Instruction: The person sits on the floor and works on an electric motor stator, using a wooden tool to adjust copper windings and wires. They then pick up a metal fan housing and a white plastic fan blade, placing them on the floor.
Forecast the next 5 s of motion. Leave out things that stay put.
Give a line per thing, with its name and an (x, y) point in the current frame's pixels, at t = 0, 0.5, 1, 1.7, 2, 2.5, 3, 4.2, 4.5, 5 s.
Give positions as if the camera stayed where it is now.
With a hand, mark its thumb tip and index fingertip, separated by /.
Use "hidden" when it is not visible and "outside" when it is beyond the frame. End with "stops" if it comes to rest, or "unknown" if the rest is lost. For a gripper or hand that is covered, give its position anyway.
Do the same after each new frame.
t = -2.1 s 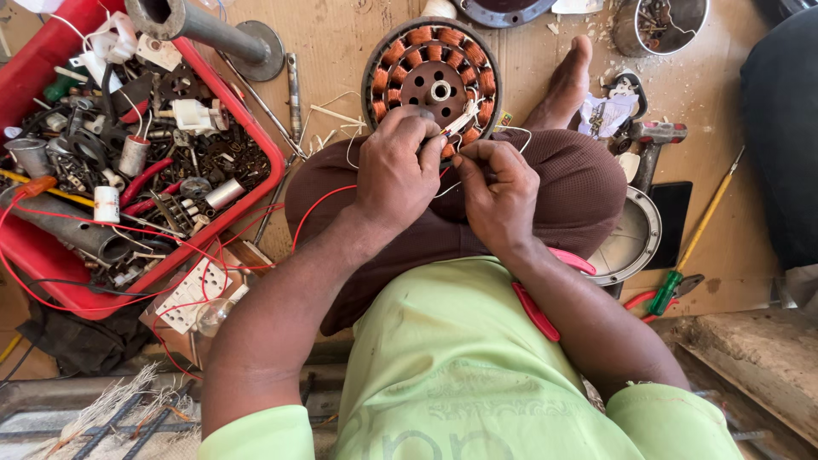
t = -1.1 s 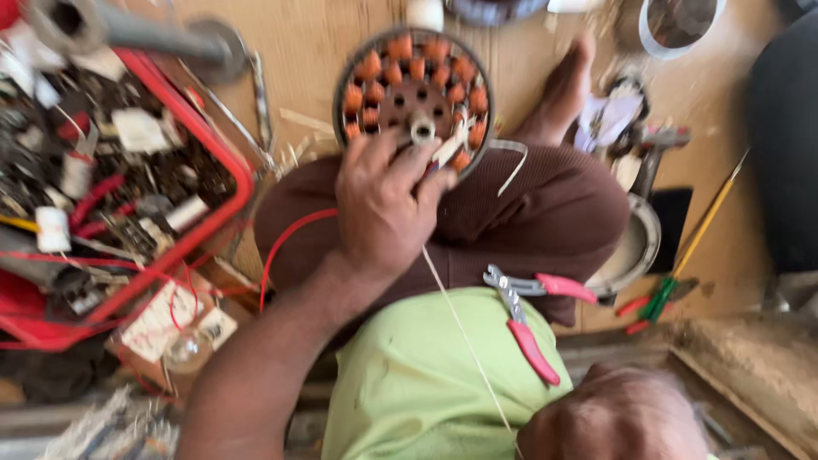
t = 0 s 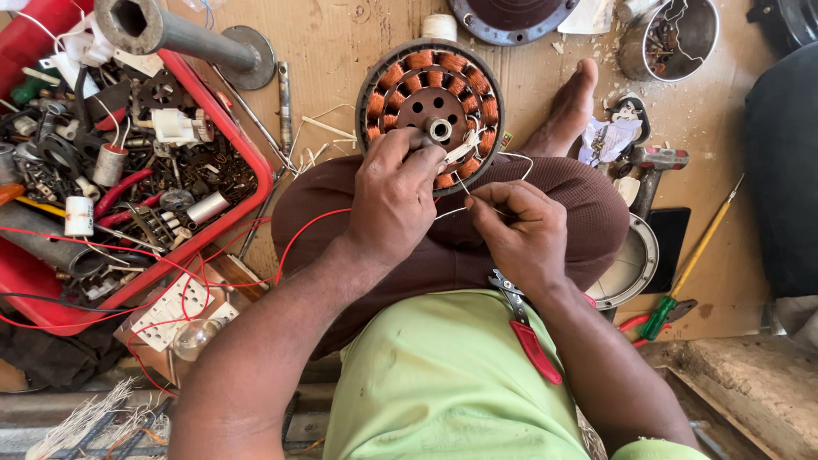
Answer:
thin needle-like tool: (463, 187) (461, 180) (467, 176) (465, 170) (472, 199) (471, 210) (477, 173) (460, 172) (469, 167) (461, 164)
white binding thread: (450, 213) (449, 213) (449, 210) (450, 215) (443, 209) (463, 205) (461, 200) (450, 209) (457, 203) (456, 205)
left hand: (437, 163)/(440, 148) (439, 165)/(443, 153) (447, 178)/(444, 164) (443, 182)/(448, 167) (421, 171)/(423, 210) (465, 211)/(468, 217) (457, 172)/(445, 149) (450, 164)/(443, 150) (455, 165)/(443, 155) (446, 158)/(437, 164)
right hand: (472, 201)/(475, 196) (467, 191)/(472, 182) (471, 182)/(481, 181) (467, 176)/(476, 174) (490, 213)/(496, 203) (470, 219)/(478, 217) (487, 189)/(495, 186) (465, 180)/(474, 177) (474, 174)/(484, 175) (468, 171)/(477, 174)

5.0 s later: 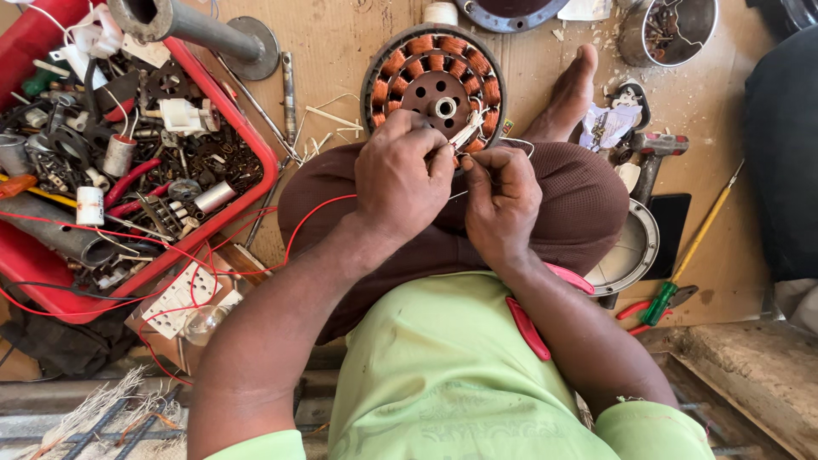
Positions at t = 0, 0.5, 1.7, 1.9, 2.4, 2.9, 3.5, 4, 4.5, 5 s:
thin needle-like tool: (463, 153) (477, 159) (487, 162) (472, 163) (468, 165) (464, 162) (467, 163) (466, 155) (462, 152) (459, 157)
white binding thread: (458, 194) (456, 187) (468, 185) (466, 185) (457, 200) (456, 199) (456, 197) (457, 186) (450, 179) (443, 172)
left hand: (448, 147)/(439, 153) (444, 151)/(437, 141) (457, 161)/(441, 143) (453, 147)/(449, 140) (450, 142)/(442, 141) (449, 142)/(442, 142) (449, 143)/(441, 143) (453, 154)/(442, 153) (450, 158)/(449, 148) (453, 133)/(457, 121)
right hand: (470, 160)/(479, 163) (482, 167)/(491, 166) (489, 176)/(497, 175) (480, 182)/(490, 180) (476, 179)/(484, 177) (469, 170)/(479, 166) (473, 175)/(481, 173) (470, 162)/(481, 163) (464, 162)/(474, 165) (458, 169)/(467, 165)

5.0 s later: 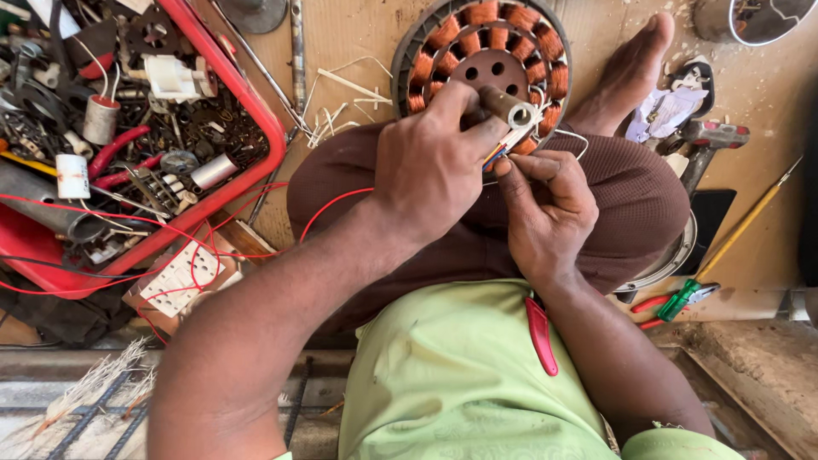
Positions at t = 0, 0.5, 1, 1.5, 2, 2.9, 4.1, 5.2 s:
white binding thread: (489, 183) (500, 194) (503, 186) (503, 186) (503, 186) (495, 184) (509, 185) (481, 168)
left hand: (503, 130)/(510, 115) (488, 137)/(501, 107) (469, 118)/(465, 114) (484, 179)/(490, 176) (478, 177)/(483, 174) (478, 178)/(471, 163) (472, 128)/(463, 99) (492, 151)/(467, 102)
right hand: (500, 168)/(512, 164) (512, 166)/(529, 147) (522, 173)/(552, 144) (506, 110)/(518, 100) (496, 97)/(510, 92) (513, 166)/(529, 160) (502, 116)/(511, 147) (497, 170)/(510, 161)

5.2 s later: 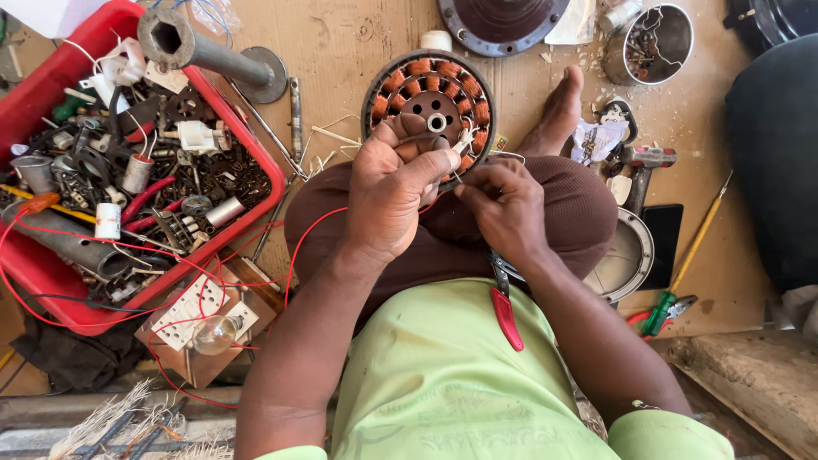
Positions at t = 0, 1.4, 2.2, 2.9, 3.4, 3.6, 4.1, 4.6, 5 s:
thin needle-like tool: (456, 178) hidden hidden hidden hidden hidden (466, 142) (469, 123) (476, 136)
white binding thread: (447, 183) (418, 172) (442, 166) (462, 160) (455, 159) (452, 159) (444, 157) (436, 159) (447, 161)
left hand: (447, 157)/(425, 124) (450, 179)/(448, 156) (470, 189)/(455, 143) (445, 148)/(443, 138) (455, 158)/(450, 149) (450, 154)/(451, 148) (426, 151)/(437, 143) (442, 181)/(438, 146) (457, 191)/(443, 156)
right hand: (464, 191)/(474, 182) (496, 136)/(508, 116) (469, 137)/(477, 110) (496, 103)/(463, 104) (486, 123)/(464, 112) (460, 165)/(454, 136) (481, 151)/(476, 144) (492, 137)/(486, 127) (501, 147)/(494, 137)

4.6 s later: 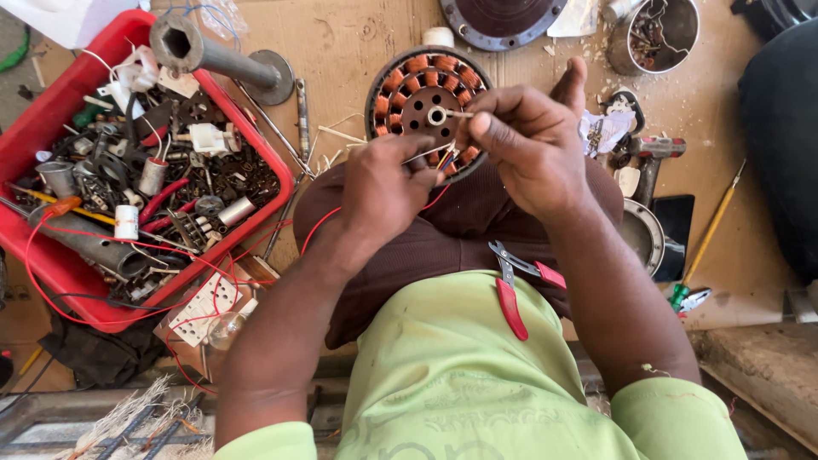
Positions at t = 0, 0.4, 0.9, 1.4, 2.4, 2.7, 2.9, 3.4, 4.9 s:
copper-wound motor stator: (431, 111) (435, 115) (436, 111) (435, 110) (434, 110) (433, 111) (431, 118) (433, 118) (438, 95)
thin needle-like tool: (459, 114) (464, 124) (479, 168) (461, 163) (460, 163) (458, 161) (456, 172) (500, 229) (506, 185)
white binding thread: (429, 151) (440, 152) (452, 150) (446, 165) (444, 160) (441, 160) (442, 170) (463, 164) (477, 165)
left hand: (437, 174)/(432, 139) (452, 183)/(437, 150) (452, 134)/(436, 140) (447, 131)/(438, 140) (450, 130)/(436, 145) (449, 134)/(431, 153) (446, 139)/(428, 152) (441, 179)/(438, 146) (441, 153)/(449, 145)
right hand: (482, 126)/(475, 117) (488, 134)/(482, 124) (500, 169)/(500, 162) (469, 175)/(475, 170) (468, 170)/(471, 168) (464, 167)/(467, 165) (475, 181)/(476, 176) (525, 229)/(521, 230) (516, 192)/(519, 183)

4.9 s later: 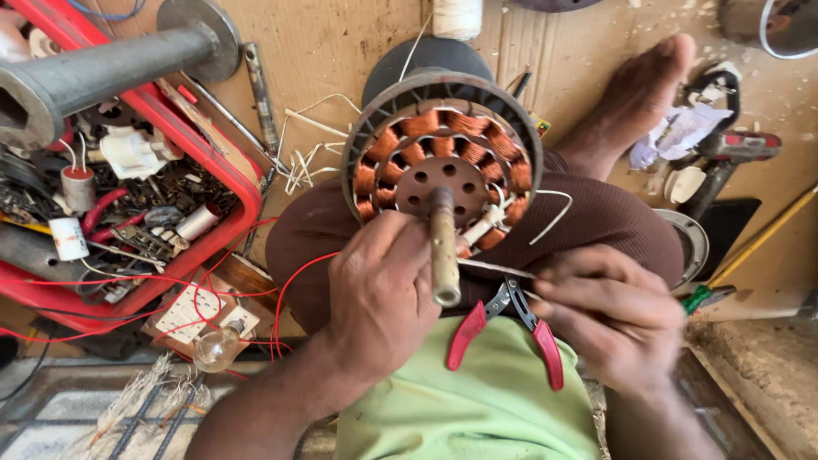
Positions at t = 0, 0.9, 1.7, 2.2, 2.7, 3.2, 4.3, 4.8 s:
copper-wound motor stator: (442, 172) (453, 188) (451, 187) (450, 182) (444, 184) (438, 188) (434, 201) (434, 201)
thin needle-like tool: (529, 294) (480, 245) (476, 244) (500, 251) (528, 259) (561, 269) hidden (450, 271)
white binding thread: (493, 267) (467, 282) (462, 285) (456, 290) (446, 282) (513, 262) hidden (446, 263)
left hand: (442, 248)/(455, 238) (443, 242)/(460, 236) (450, 248)/(447, 240) (442, 245)/(445, 238) (445, 262)/(455, 250) (430, 271)/(447, 239) (439, 281)/(440, 275) (425, 284)/(423, 273)
right hand: (541, 312)/(548, 294) (486, 262)/(497, 253) (474, 255)/(485, 250) (484, 256)/(492, 251) (477, 250)/(489, 250) (563, 283)/(561, 272) (458, 287)/(458, 282) (466, 288)/(465, 277)

